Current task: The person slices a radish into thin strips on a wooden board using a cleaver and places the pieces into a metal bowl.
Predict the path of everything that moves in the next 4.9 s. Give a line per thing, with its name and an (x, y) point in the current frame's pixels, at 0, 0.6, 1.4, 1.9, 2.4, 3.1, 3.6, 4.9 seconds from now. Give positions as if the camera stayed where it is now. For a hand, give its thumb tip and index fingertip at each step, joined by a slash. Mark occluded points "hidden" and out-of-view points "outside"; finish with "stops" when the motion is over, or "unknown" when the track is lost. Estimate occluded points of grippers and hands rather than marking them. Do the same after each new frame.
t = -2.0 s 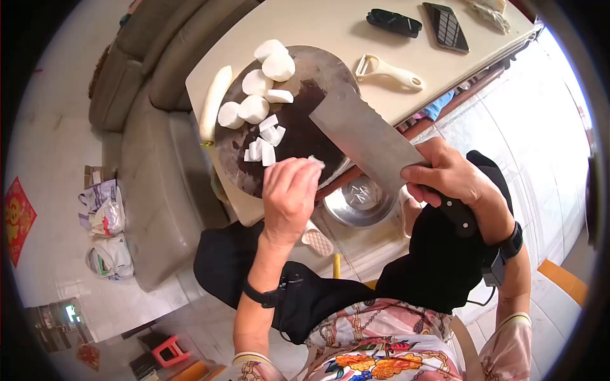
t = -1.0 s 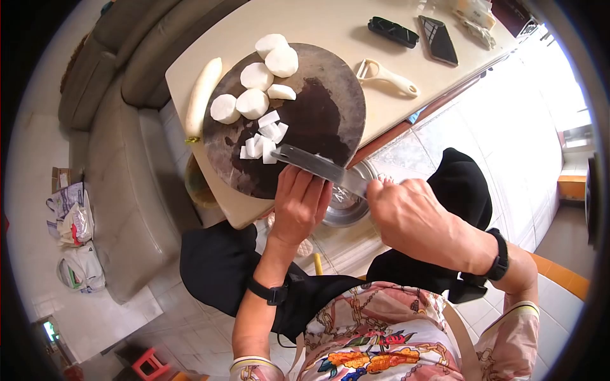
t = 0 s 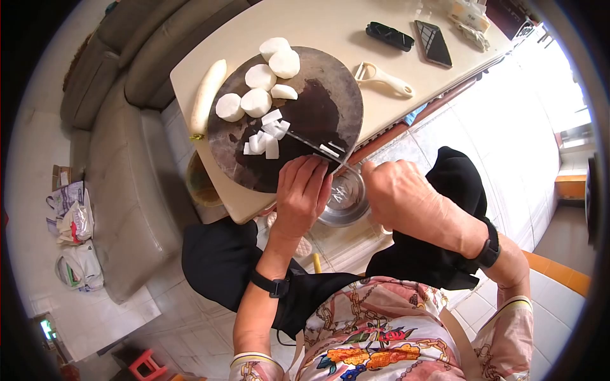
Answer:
steel cleaver with black handle: (334, 159) (329, 164) (401, 132) (412, 129) (417, 130) (415, 126) (411, 123) (407, 120)
white radish slice cut into strips: (328, 152) (326, 162) (307, 169) (317, 186) (340, 193) stops
thin white radish strip: (336, 147) (336, 147) (336, 147) (336, 147) (336, 147) (358, 193) hidden hidden
left hand: (327, 176)/(325, 164) (326, 177)/(324, 165) (335, 175)/(333, 168) (348, 189)/(348, 185) (334, 172)/(329, 157) (355, 201)/(357, 196) (328, 173)/(319, 161) (285, 161)/(276, 142)
right hand: (379, 194)/(379, 185) (372, 195)/(371, 187) (408, 142)/(412, 157) (418, 136)/(422, 153) stops

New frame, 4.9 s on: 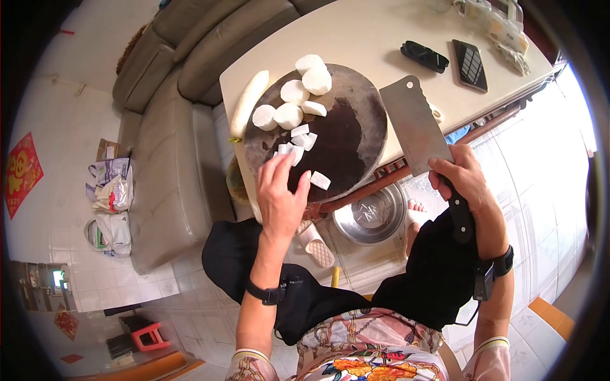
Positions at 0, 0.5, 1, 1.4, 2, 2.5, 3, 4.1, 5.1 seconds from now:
small white radish slice: (296, 154) (296, 153) (310, 156) (327, 158) (332, 171) stops
small white radish slice: hidden hidden hidden hidden hidden (321, 156) (334, 161) (335, 160) (341, 160)
left hand: (304, 174)/(296, 155) (296, 159)/(296, 144) (306, 158)/(305, 145) (318, 157)/(323, 151) (323, 164)/(330, 163) (325, 143)/(324, 134) (336, 152)/(332, 142) (338, 168)/(332, 155) (333, 160)/(326, 144)
right hand: (434, 163)/(437, 183) (436, 164)/(439, 182) (435, 163)/(441, 183) (435, 164)/(441, 181) (436, 162)/(441, 181) (438, 164)/(434, 174) (440, 164)/(428, 155) (441, 165)/(444, 181) (440, 164)/(445, 185)

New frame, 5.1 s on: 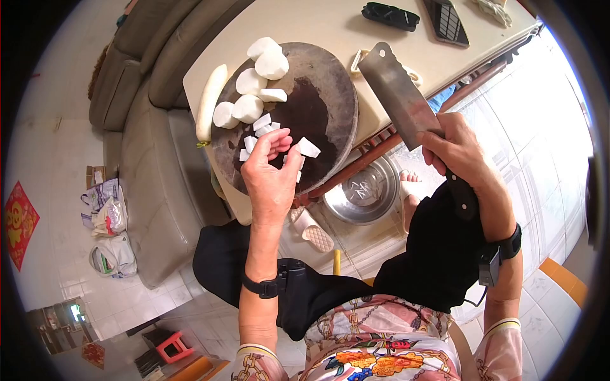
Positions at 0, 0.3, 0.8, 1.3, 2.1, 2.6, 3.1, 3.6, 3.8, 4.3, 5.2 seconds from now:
small white radish slice: hidden hidden hidden (294, 141) (306, 138) (313, 136) (313, 136) (309, 132) (303, 134) stops
left hand: (299, 149)/(288, 132) (315, 155)/(307, 144) (302, 150)/(301, 143) (299, 143)/(295, 131) (322, 149)/(321, 139) (310, 155)/(300, 141) (305, 155)/(291, 139) (314, 145)/(300, 128) (308, 141)/(298, 126) (288, 140)/(282, 130) (252, 148)/(265, 145)
right hand: (423, 136)/(433, 159) (420, 138)/(432, 154) (420, 135)/(432, 156) (419, 137)/(431, 151) (422, 137)/(432, 150) (422, 138)/(433, 149) (423, 138)/(433, 149) (422, 137)/(432, 144) (423, 136)/(433, 142) (424, 136)/(434, 149) (414, 133)/(419, 144)

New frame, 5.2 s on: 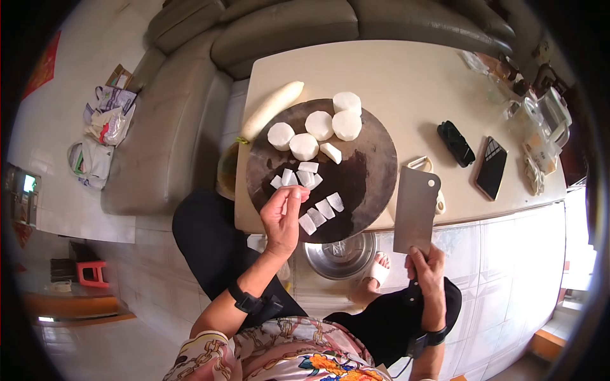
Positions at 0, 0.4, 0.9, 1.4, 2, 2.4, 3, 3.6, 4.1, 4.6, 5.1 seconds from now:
steel cleaver with black handle: (414, 229) (400, 247) (356, 235) (347, 236) (343, 235) (342, 229) (345, 235) stops
left hand: (296, 191)/(306, 193) (306, 197)/(307, 191) (332, 227)/(337, 214) (329, 225)/(337, 211) (331, 225)/(336, 212) (331, 226)/(335, 214) stops
right hand: (412, 247)/(410, 255) (396, 267)/(398, 264) (370, 284)/(375, 265) (367, 284)/(369, 271) (363, 283)/(368, 278) (356, 267)/(359, 261) (363, 278)/(367, 270) (362, 281)/(366, 274) (359, 274)/(364, 267) (362, 278)/(366, 271) (363, 285)/(367, 278)

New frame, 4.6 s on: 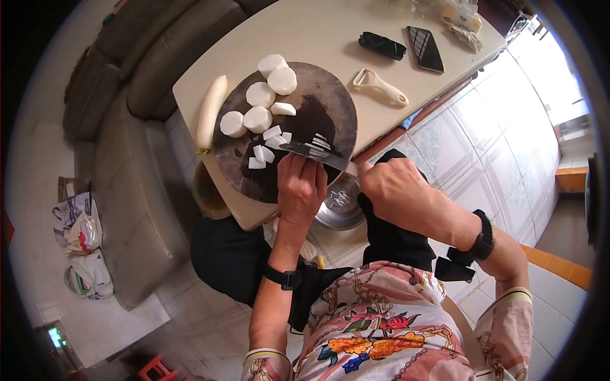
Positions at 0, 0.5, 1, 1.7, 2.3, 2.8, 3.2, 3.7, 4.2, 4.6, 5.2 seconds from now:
steel cleaver with black handle: (336, 163) (337, 163) (334, 159) (335, 158) (345, 158) (338, 150) (345, 154) (343, 167) (335, 161) (328, 165) (337, 172)
right hand: (378, 189)/(376, 180) (383, 194)/(382, 186) (373, 184)/(370, 176) (375, 179)/(368, 167) (392, 182)/(388, 176) (383, 172)/(376, 165) (389, 178)/(388, 173) (384, 191)/(386, 184) (376, 187)/(374, 180) (371, 194)/(371, 191) (378, 202)/(378, 197)

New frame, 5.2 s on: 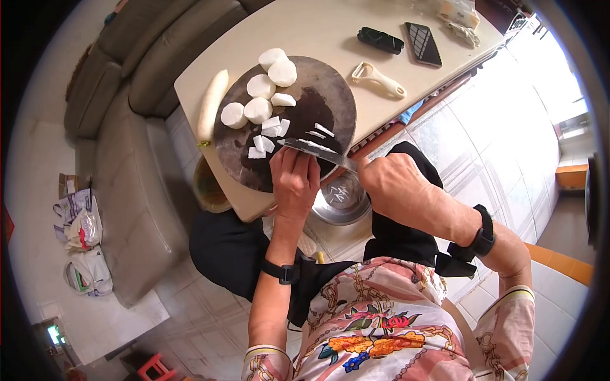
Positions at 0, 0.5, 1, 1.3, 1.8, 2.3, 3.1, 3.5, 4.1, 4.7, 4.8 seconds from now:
steel cleaver with black handle: (335, 159) (333, 159) (327, 150) (334, 161) (331, 155) (324, 156) (323, 153) (333, 157) (331, 153) (322, 152) (330, 147)
right hand: (377, 188)/(377, 184) (375, 189)/(376, 184) (363, 179)/(363, 176) (378, 190)/(376, 184) (373, 183)/(373, 177) (366, 183)/(365, 177) (364, 178)/(363, 173) (382, 182)/(379, 176) (378, 179)/(376, 172) (368, 172)/(365, 167) (371, 171)/(369, 166)

